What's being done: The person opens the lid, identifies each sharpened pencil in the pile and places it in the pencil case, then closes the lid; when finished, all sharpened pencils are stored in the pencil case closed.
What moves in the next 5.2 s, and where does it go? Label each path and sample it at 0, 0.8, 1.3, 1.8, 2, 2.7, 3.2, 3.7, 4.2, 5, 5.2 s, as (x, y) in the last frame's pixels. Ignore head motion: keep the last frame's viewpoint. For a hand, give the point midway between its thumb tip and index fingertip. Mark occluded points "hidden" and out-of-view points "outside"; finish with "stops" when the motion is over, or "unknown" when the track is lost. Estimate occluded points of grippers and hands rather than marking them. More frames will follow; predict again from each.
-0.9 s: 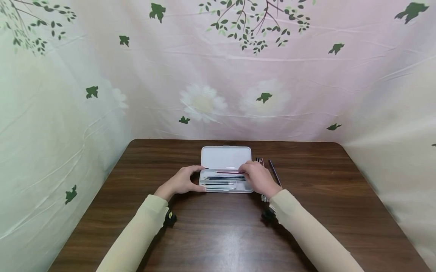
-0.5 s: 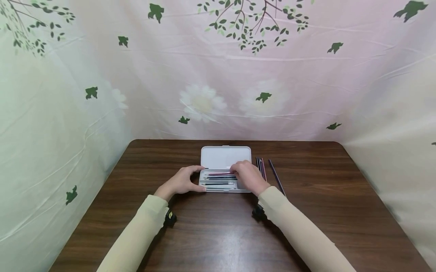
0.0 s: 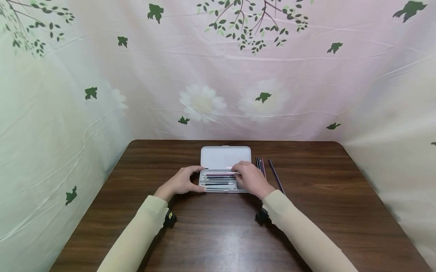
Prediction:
dark blue striped pencil: (262, 178) (262, 178) (262, 178) (262, 178) (262, 178) (264, 179) (263, 176) (264, 172) (258, 170) (230, 176) (226, 177)
right hand: (237, 174) (265, 179) (268, 182) (267, 181) (267, 181) (269, 183) (269, 182) (274, 180) (268, 177) (246, 176) (241, 177)

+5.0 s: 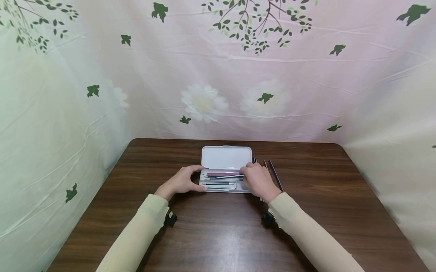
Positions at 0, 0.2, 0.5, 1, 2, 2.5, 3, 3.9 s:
white pencil case lid: (227, 157) (227, 157) (227, 157) (227, 157) (227, 157) (227, 157) (228, 160) (227, 173)
right hand: (247, 176) (242, 177) (235, 176) (240, 174) (254, 164) (256, 160) (252, 164) (254, 179)

